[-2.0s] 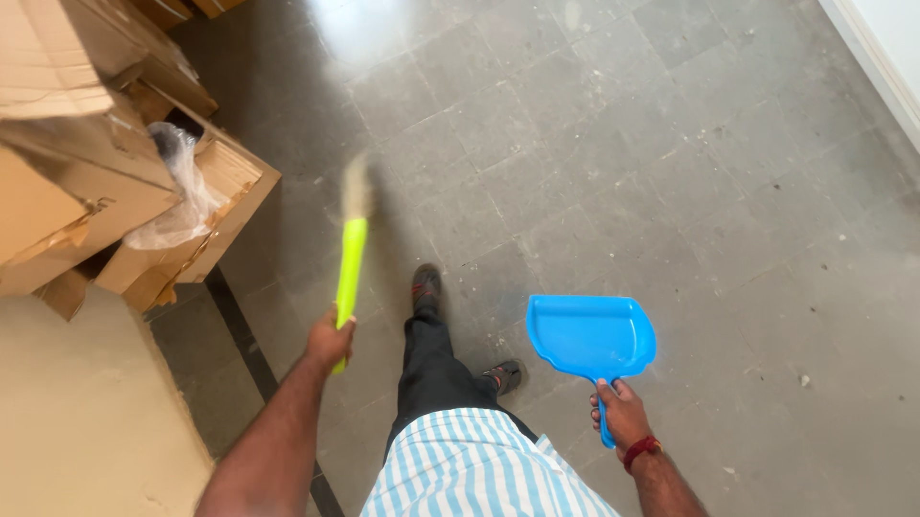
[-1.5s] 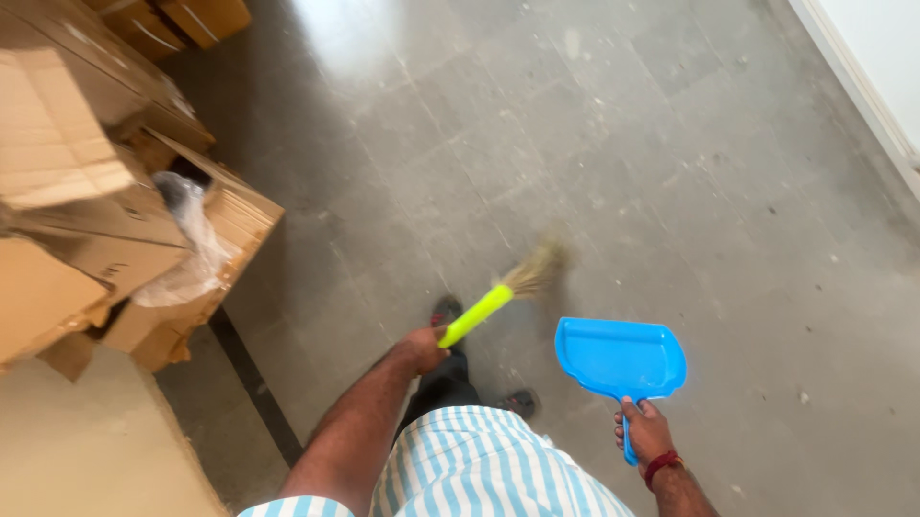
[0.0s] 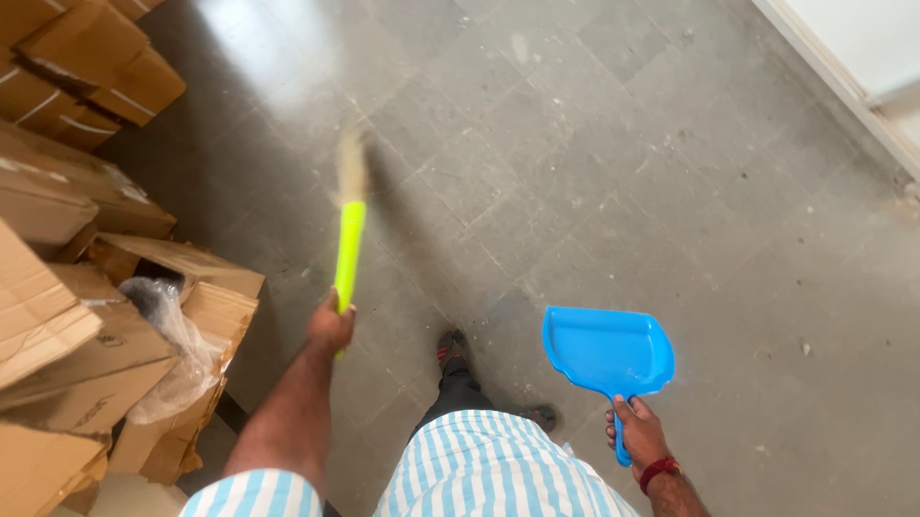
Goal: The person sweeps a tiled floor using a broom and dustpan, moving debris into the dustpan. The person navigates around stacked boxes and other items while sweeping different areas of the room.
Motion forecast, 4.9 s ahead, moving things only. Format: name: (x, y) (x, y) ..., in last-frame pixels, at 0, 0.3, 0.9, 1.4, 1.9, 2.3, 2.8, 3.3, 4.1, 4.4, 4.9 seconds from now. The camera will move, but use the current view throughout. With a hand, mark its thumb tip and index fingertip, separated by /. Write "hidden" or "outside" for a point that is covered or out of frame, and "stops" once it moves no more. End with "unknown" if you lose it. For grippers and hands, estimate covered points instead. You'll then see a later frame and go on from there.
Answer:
grass broom with lime-green handle: (351, 234) (424, 264) (510, 186) (559, 229) (629, 105) (563, 79) (690, 82) outside outside outside (817, 27)
blue plastic dustpan: (609, 358) (625, 391) (656, 353) (705, 305) (746, 287) (753, 317) (742, 218) (725, 212) (749, 171) (786, 190) (846, 144)
left hand: (364, 290)/(335, 263) (425, 319)/(410, 302) (480, 282)/(463, 243) (550, 280)/(531, 260) (599, 191)/(582, 155) (576, 115)/(562, 116) (633, 124)/(631, 92) outside/(538, 3) (625, 16)/outside (650, 17)/(632, 18) (758, 51)/(754, 29)
right hand: (611, 387)/(604, 392) (622, 419)/(615, 425) (651, 376)/(642, 381) (701, 321)/(692, 332) (740, 304)/(728, 312) (742, 330)/(732, 341) (734, 236)/(722, 247) (720, 233)/(709, 241) (743, 187)/(730, 196) (782, 203)/(768, 213) (844, 156)/(826, 165)

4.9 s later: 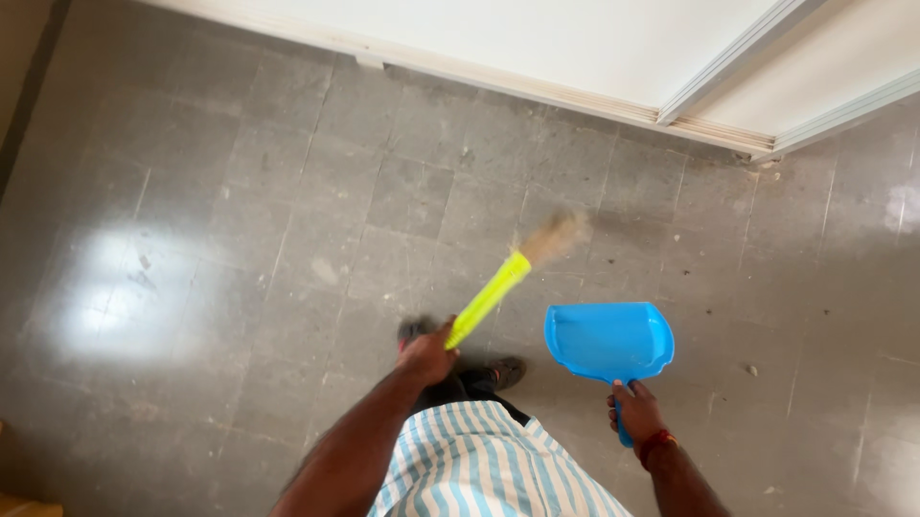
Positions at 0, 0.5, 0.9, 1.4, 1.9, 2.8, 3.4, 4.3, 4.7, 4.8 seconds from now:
grass broom with lime-green handle: (509, 273) (353, 157) (532, 159) (557, 141) (566, 257) (716, 447) (687, 438) (564, 385) (690, 383) (674, 422)
blue plastic dustpan: (609, 348) (628, 347) (598, 289) (610, 347) (596, 382) (664, 371) (671, 412) (634, 245) (643, 254) (649, 259)
left hand: (464, 348)/(455, 304) (379, 187)/(377, 196) (503, 205)/(493, 196) (493, 183)/(505, 147) (534, 286)/(532, 282) (634, 400)/(606, 402) (658, 418)/(630, 423) (623, 246)/(607, 252) (630, 252)/(614, 257) (635, 258)/(621, 263)
right hand: (610, 376)/(605, 377) (620, 370)/(614, 378) (593, 323)/(584, 328) (590, 368)/(580, 371) (580, 403)/(567, 405) (661, 405)/(655, 395) (643, 409)/(627, 397) (538, 367)/(514, 372) (632, 364)/(628, 371) (606, 389)/(608, 401)

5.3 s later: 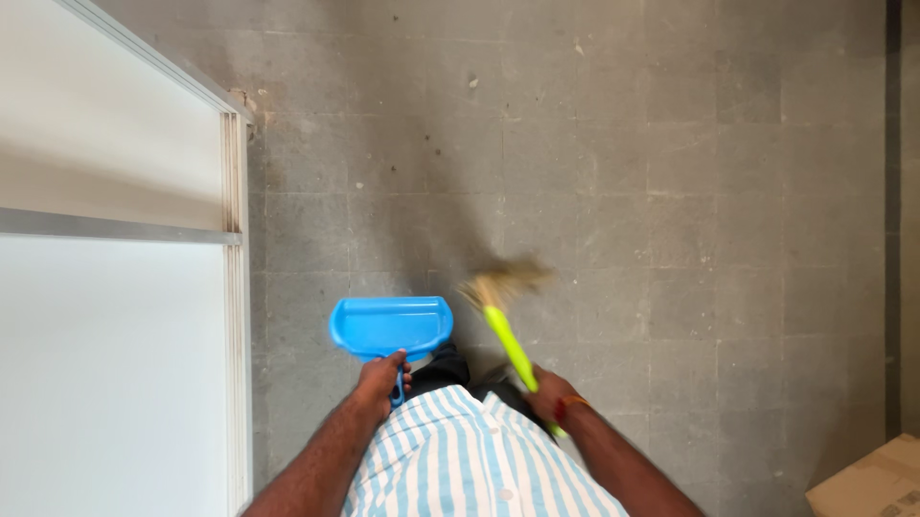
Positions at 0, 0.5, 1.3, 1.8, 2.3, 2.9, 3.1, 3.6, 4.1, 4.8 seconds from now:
grass broom with lime-green handle: (502, 330) (560, 230) (601, 143) (667, 159) (593, 49) (544, 145) (501, 66) (475, 124) outside outside
blue plastic dustpan: (391, 332) (398, 272) (460, 182) (468, 204) (467, 155) (396, 121) (370, 119) (343, 158) (395, 140) (435, 85)
left hand: (406, 345)/(407, 355) (415, 289)/(416, 298) (469, 209)/(474, 224) (486, 229)/(492, 241) (489, 183)/(495, 194) (419, 144)/(430, 155) (391, 137)/(404, 149) (370, 164)/(386, 168) (427, 138)/(440, 140) (465, 81)/(475, 86)
right hand: (523, 393)/(530, 364) (566, 339)/(590, 300) (630, 211)/(632, 210) (666, 210)/(671, 209) (620, 129)/(619, 108) (574, 187)/(576, 184) (533, 122)/(534, 119) (537, 126)/(523, 125) outside outside

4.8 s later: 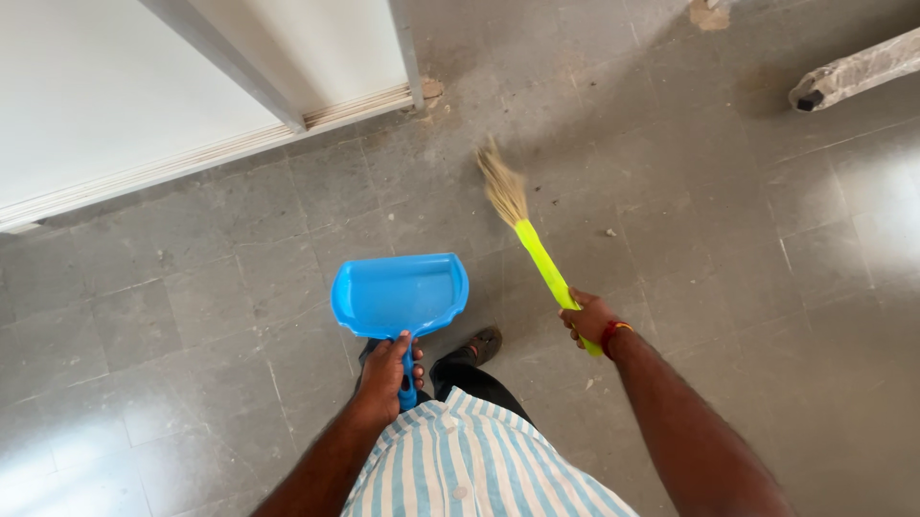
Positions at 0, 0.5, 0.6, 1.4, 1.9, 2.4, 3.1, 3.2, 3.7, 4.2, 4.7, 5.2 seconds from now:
grass broom with lime-green handle: (535, 247) (540, 333) (558, 300) (549, 498) (550, 353) outside outside outside outside outside outside outside
blue plastic dustpan: (400, 303) (403, 287) (411, 289) (453, 294) (448, 286) (485, 325) (577, 427) (581, 435) (615, 496) (589, 505) outside (655, 457)
left hand: (408, 331)/(414, 339) (410, 316)/(417, 326) (415, 317)/(421, 327) (436, 320)/(430, 330) (431, 307)/(425, 316) (457, 341)/(448, 349) (549, 442)/(536, 444) (553, 449)/(540, 452) (587, 501)/(570, 500) (564, 500)/(548, 494) outside (625, 466)/(610, 467)
right hand: (552, 312)/(554, 285) (557, 365)/(548, 371) (558, 344)/(556, 344) (493, 507)/outside (492, 407)/(522, 409) outside outside outside outside outside outside outside

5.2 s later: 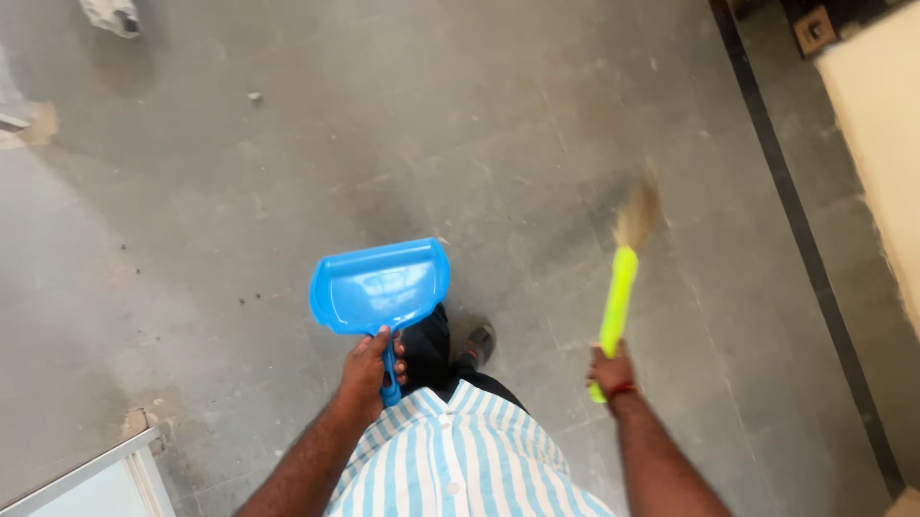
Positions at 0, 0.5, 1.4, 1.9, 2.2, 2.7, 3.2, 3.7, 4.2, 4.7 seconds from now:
grass broom with lime-green handle: (622, 280) (401, 228) (407, 112) outside outside outside outside outside outside outside
blue plastic dustpan: (381, 294) (310, 238) (231, 191) (236, 85) (232, 86) (204, 19) outside outside outside outside
left hand: (386, 328)/(395, 336) (318, 268)/(332, 276) (256, 204)/(276, 209) (265, 99)/(286, 107) (266, 93)/(281, 105) (239, 22)/(254, 34) outside outside outside outside
right hand: (587, 331)/(596, 331) (433, 278)/(442, 257) (430, 151)/(439, 151) (444, 26)/outside (426, 4)/(438, 6) outside outside outside outside outside

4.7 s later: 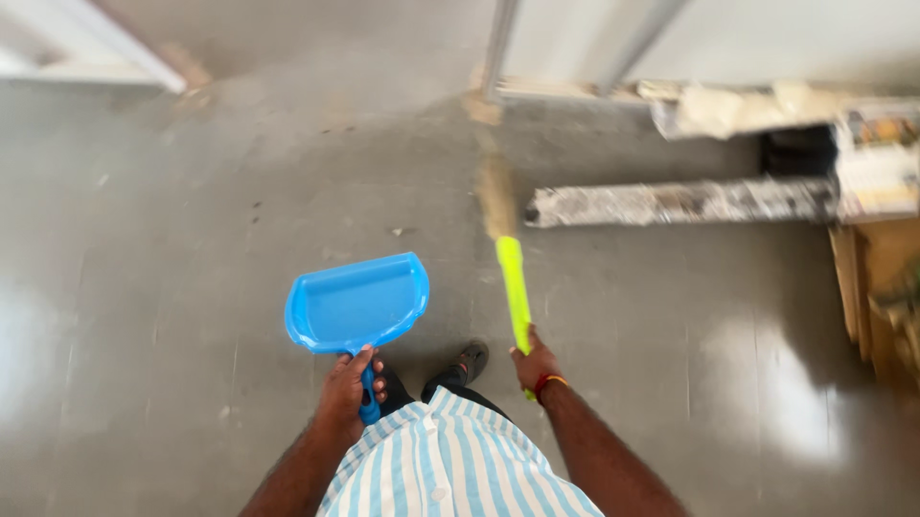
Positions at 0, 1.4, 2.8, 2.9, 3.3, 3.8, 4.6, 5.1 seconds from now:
grass broom with lime-green handle: (512, 266) (315, 157) (305, 223) (317, 225) (324, 69) (341, 183) (226, 238) (216, 162)
blue plastic dustpan: (358, 310) (167, 320) (239, 282) (247, 298) (263, 299) (245, 273) (190, 314) (51, 355)
left hand: (373, 337)/(377, 345) (193, 329)/(208, 333) (271, 274)/(285, 274) (278, 288)/(291, 287) (297, 291)/(310, 289) (279, 270)/(292, 270) (219, 305)/(236, 303) (86, 346)/(105, 343)
right hand: (504, 339)/(528, 308) (325, 225)/(340, 215) (359, 208)/(356, 211) (360, 204)/(364, 212) (353, 101)/(361, 105) (389, 172)/(394, 180) (287, 226)/(298, 229) (256, 173)/(269, 183)

